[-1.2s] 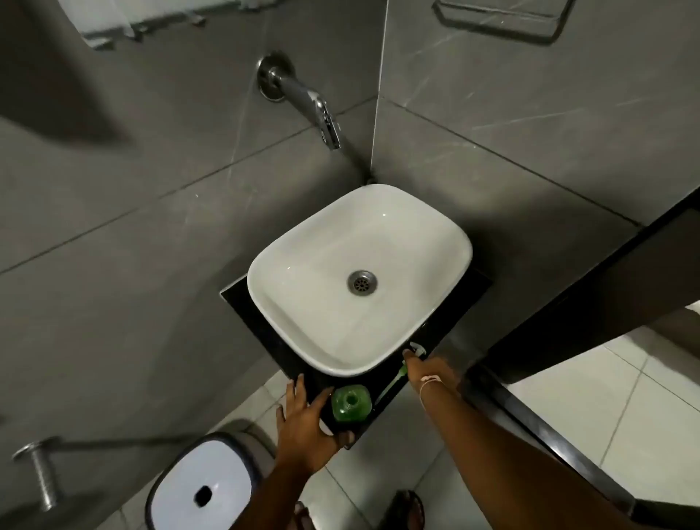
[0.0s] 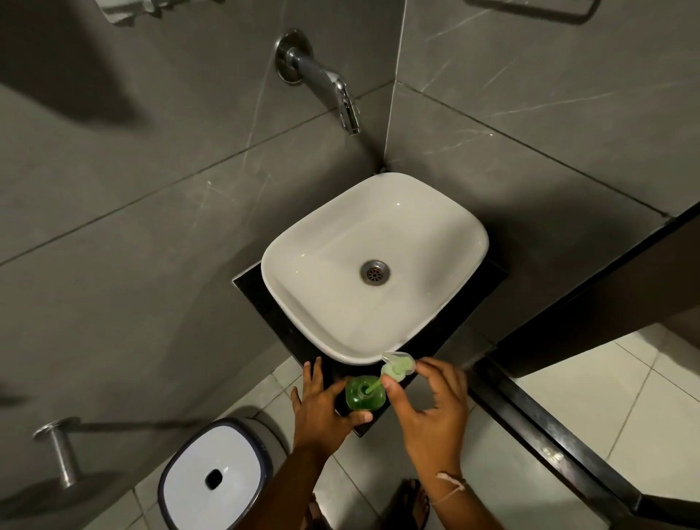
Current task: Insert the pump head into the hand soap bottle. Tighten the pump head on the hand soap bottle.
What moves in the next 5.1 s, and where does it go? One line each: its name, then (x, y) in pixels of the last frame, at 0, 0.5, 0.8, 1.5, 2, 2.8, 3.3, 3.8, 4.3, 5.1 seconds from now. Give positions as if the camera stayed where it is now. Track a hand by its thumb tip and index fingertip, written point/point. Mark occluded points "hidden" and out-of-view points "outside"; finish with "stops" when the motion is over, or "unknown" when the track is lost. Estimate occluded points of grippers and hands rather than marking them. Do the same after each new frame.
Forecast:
white soap pump head with tube: (397, 366) (360, 378) (365, 384) (367, 384) (366, 385) stops
right hand: (384, 378)/(402, 364) (358, 391)/(370, 375) (357, 400)/(373, 387) (345, 396)/(374, 390) (342, 397)/(369, 379) (347, 399)/(372, 383) (356, 400)/(366, 374) (352, 400)/(372, 388) (349, 400)/(369, 385) (364, 406)/(366, 383)

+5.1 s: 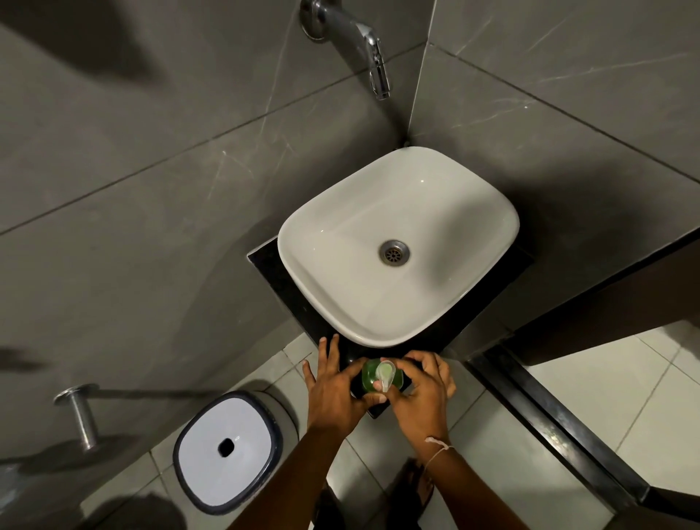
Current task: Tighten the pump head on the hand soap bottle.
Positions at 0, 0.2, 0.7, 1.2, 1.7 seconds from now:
right hand: (381, 389)/(384, 366) (380, 388)/(384, 364) (379, 386)/(386, 356) (369, 374)/(384, 353) (375, 375)/(380, 348)

